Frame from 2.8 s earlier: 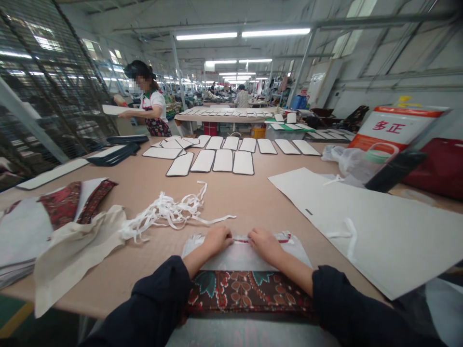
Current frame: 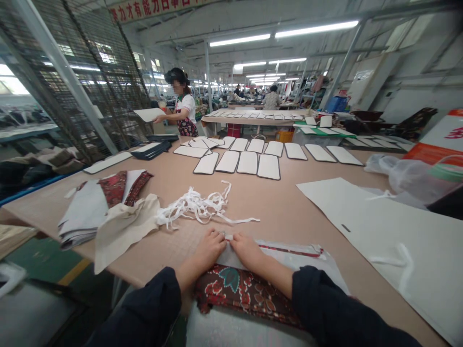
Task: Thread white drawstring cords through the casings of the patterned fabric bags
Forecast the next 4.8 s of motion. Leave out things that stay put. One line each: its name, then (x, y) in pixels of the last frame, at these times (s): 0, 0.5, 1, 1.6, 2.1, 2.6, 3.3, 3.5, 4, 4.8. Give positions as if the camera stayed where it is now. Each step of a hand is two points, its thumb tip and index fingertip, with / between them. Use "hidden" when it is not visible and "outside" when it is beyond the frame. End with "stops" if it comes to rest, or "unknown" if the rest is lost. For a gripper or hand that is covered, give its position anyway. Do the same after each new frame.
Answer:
white-backed fabric panel with pink flower print: (271, 258) (270, 254) (258, 259) (256, 261) (250, 260) (250, 260) (249, 260) (249, 259) (249, 262) (266, 261)
white cord strip: (271, 244) (266, 245) (255, 242) (274, 244) (274, 245) (275, 245) hidden hidden hidden (265, 245)
left hand: (225, 246)/(226, 247) (221, 245)/(222, 247) (221, 246)/(220, 249) (216, 242)/(216, 233) (218, 239)/(215, 233) (218, 244)/(220, 244) (220, 243)/(223, 241) (220, 242)/(223, 241) (221, 245)/(224, 244) (240, 247)/(238, 246)
right hand: (234, 243)/(232, 247) (226, 246)/(224, 248) (269, 255)/(265, 258) (236, 244)/(235, 246) (225, 235)/(221, 236) (223, 233)/(222, 237) (222, 234)/(221, 234) (222, 234)/(221, 234) (225, 232)/(221, 233) (286, 258)/(283, 257)

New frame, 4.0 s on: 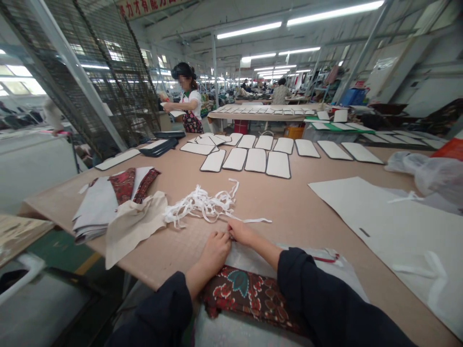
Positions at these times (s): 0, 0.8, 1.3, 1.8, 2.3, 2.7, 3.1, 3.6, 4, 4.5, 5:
white-backed fabric panel with pink flower print: (258, 263) (278, 265) (281, 300) (285, 300) stops
white-backed fabric panel with red paisley print: hidden hidden (262, 257) (276, 267) (281, 261) (269, 257) (277, 262) stops
white cord strip: (250, 221) (250, 221) (250, 221) (250, 221) (250, 221) (250, 221) (235, 216) (314, 207) (276, 257) (283, 230) (276, 250)
left hand: (230, 245)/(232, 244) (250, 248)/(248, 247) (252, 300)/(253, 298) (264, 255)/(263, 253) (243, 245)/(241, 248) (242, 247)/(243, 244) (224, 217)/(227, 206) (224, 210)/(228, 202) (273, 232)/(278, 228) (267, 235)/(262, 241) (237, 236)/(238, 235)
right hand: (234, 232)/(230, 232) (300, 263)/(296, 262) (279, 253)/(274, 251) (275, 256)/(272, 254) (285, 244)/(274, 243) (244, 234)/(239, 234) (247, 221)/(248, 224) (316, 213)/(315, 208) (295, 228)/(288, 223) (305, 228)/(307, 237) (301, 248)/(303, 256)

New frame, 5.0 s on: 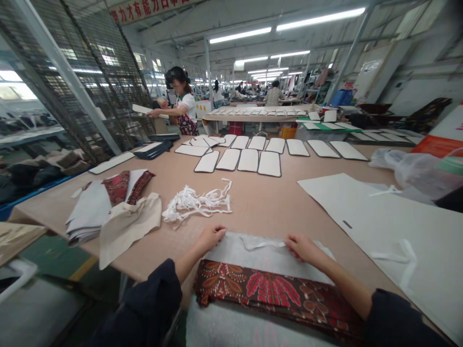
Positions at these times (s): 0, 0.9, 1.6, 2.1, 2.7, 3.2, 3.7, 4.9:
white cord strip: (263, 244) (260, 242) (262, 242) (262, 240) (262, 241) (262, 240) (263, 240) (276, 240)
left hand: (227, 232)/(228, 232) (216, 237)/(219, 235) (220, 236)/(221, 233) (217, 237)/(219, 236) (217, 236)/(219, 233) (219, 234)/(222, 233) (228, 242)/(237, 234) (270, 248)/(272, 248)
right hand: (287, 242)/(289, 249) (278, 243)/(279, 248) (283, 246)/(282, 251) (282, 244)/(283, 249) (282, 243)/(283, 249) (283, 243)/(283, 248) (283, 245)/(282, 248) (325, 250)/(323, 254)

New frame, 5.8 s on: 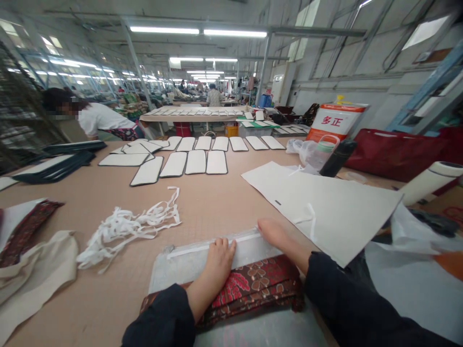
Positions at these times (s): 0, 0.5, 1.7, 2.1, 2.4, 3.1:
white-backed fabric panel with red paisley print: (239, 252) (239, 252) (217, 251) stops
left hand: (228, 253)/(234, 242) (180, 269)/(185, 263) (260, 232)/(257, 230) (260, 233)/(260, 233) stops
right hand: (259, 230)/(257, 231) (269, 246)/(258, 244) (266, 230)/(263, 223) (265, 228)/(264, 228) stops

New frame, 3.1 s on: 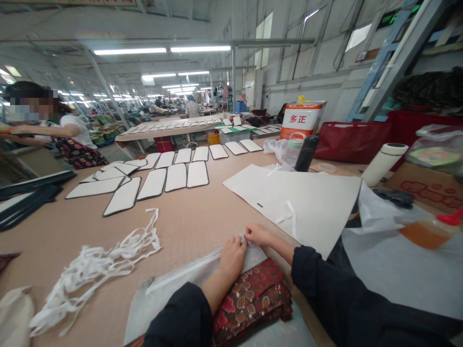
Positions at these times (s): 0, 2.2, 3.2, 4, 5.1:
white-backed fabric panel with red paisley print: (207, 272) (212, 278) (208, 280) (190, 302) (185, 303)
left hand: (243, 248)/(245, 243) (170, 291)/(176, 292) (141, 316)/(144, 314) (139, 313)/(138, 303) (141, 309)/(145, 304)

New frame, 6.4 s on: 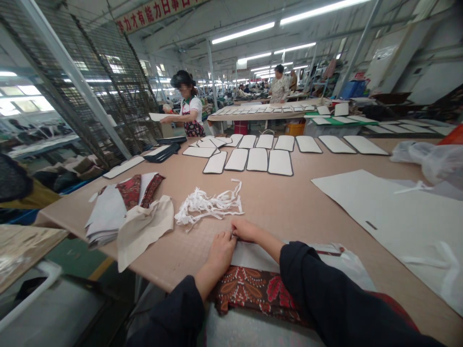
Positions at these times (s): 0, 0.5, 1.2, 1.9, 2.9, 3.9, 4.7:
white-backed fabric panel with red paisley print: (260, 258) (269, 258) (277, 282) (282, 290) stops
white-backed fabric panel: hidden hidden (295, 257) (283, 262) (276, 257) (282, 256) (282, 256)
pile of white cords: (204, 205) (204, 205) (204, 205) (204, 205) (204, 205) (190, 207) (195, 206)
left hand: (233, 243)/(235, 241) (236, 241)/(238, 239) (266, 274)/(265, 267) (280, 258)/(281, 246) (255, 262)/(254, 262) (214, 211)/(213, 206) (254, 195)/(257, 197)
right hand: (236, 232)/(233, 233) (272, 247)/(269, 245) (322, 305)/(300, 294) (293, 252)/(290, 253) (255, 245)/(241, 243) (310, 181)/(313, 182) (332, 164)/(337, 164)

